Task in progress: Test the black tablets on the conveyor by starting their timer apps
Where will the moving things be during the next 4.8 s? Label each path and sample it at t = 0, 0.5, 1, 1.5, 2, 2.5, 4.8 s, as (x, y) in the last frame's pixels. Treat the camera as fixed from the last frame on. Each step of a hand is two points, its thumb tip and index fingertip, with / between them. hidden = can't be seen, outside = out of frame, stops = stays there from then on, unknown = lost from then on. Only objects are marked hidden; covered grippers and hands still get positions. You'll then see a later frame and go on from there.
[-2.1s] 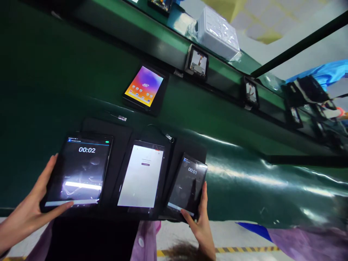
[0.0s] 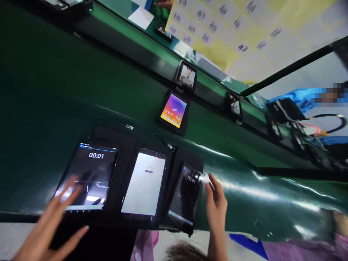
black tablet with dark timer screen: (89, 178) (89, 178) (89, 178) (89, 178) (85, 180) (94, 149) hidden
black tablet with dark timer screen: (186, 196) (190, 197) (226, 146) (234, 135) stops
short black cable with tag: (125, 126) (125, 126) (125, 126) (125, 126) (123, 121) (156, 116) (150, 140)
left hand: (89, 221)/(84, 191) (182, 214)/(182, 217) (243, 179)/(239, 171) (78, 217)/(44, 184) (87, 213)/(56, 184) (94, 174)/(77, 144) unknown
right hand: (205, 182)/(208, 173) (199, 150)/(198, 153) (221, 161)/(219, 162) (140, 127)/(141, 130) (91, 118)/(93, 122) (155, 107)/(150, 112) unknown

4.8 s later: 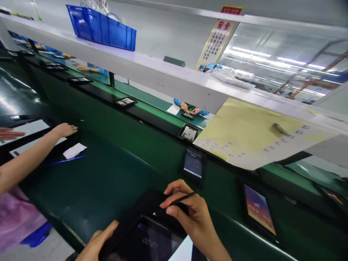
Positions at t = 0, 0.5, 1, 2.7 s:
black tablet with dark timer screen: hidden (140, 241) (117, 213) (120, 204)
short black cable with tag: (183, 198) (174, 195) (146, 169) (146, 169)
right hand: (164, 207)/(161, 208) (151, 205)/(151, 207) (190, 201)/(184, 196) outside

